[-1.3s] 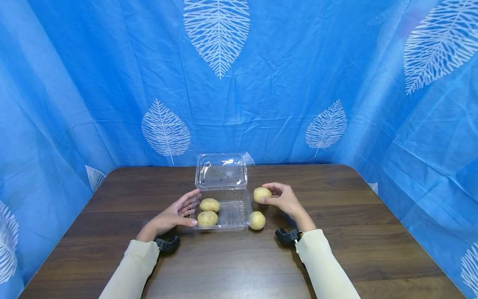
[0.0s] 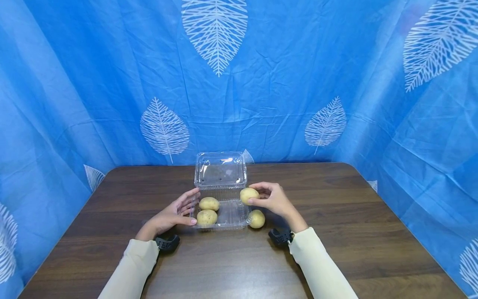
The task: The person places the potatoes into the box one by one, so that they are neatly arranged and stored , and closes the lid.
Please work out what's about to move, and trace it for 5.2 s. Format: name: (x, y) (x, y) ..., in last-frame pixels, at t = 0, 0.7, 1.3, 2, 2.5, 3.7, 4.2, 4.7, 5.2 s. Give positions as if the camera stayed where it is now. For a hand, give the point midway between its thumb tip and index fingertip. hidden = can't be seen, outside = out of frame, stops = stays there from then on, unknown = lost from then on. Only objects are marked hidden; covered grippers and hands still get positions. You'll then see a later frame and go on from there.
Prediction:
yellow potato: (249, 196) (242, 200) (236, 204) (231, 208) (228, 212) stops
right hand: (251, 195) (243, 199) (236, 203) (230, 208) (228, 212) (227, 215) (228, 214) (229, 209) (239, 201)

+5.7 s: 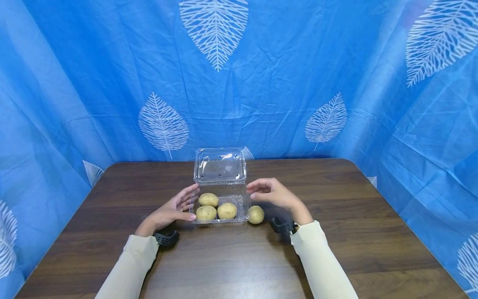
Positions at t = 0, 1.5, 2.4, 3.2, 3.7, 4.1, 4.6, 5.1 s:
small round yellow potato: (255, 215) (255, 215) (258, 211) (260, 199) (260, 192) (258, 189) (254, 188) (249, 188)
right hand: (251, 194) (256, 214) (259, 212) (261, 200) (262, 192) (261, 189) (256, 188) (252, 189)

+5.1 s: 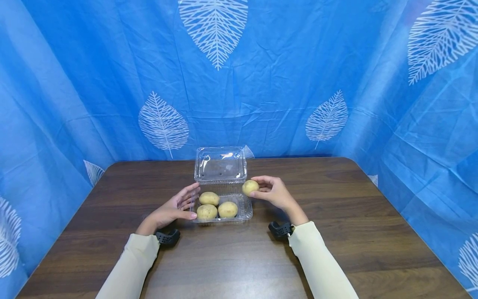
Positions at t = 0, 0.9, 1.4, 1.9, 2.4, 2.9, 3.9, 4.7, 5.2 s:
small round yellow potato: (250, 188) (242, 188) (238, 189) (234, 190) (231, 193) (229, 194) stops
right hand: (253, 188) (244, 188) (240, 188) (235, 190) (233, 192) (231, 193) (229, 194) (232, 194) (235, 190)

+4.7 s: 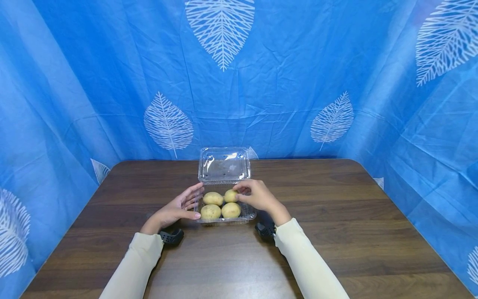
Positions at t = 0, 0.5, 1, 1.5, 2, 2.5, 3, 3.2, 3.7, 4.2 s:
right hand: (236, 195) (239, 191) (245, 185) (252, 182) stops

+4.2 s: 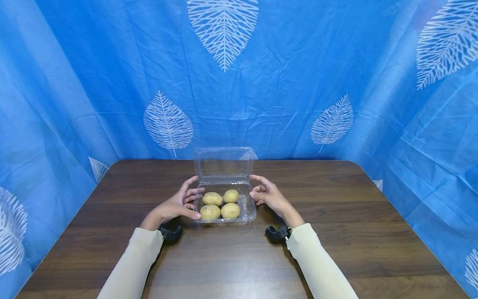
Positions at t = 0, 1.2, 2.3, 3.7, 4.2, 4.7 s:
clear plastic box's hinged lid: (224, 164) (224, 185) (224, 189) (223, 199) stops
left hand: (200, 195) (200, 198) (195, 186) (200, 199) stops
right hand: (252, 186) (253, 190) (255, 185) (252, 199) stops

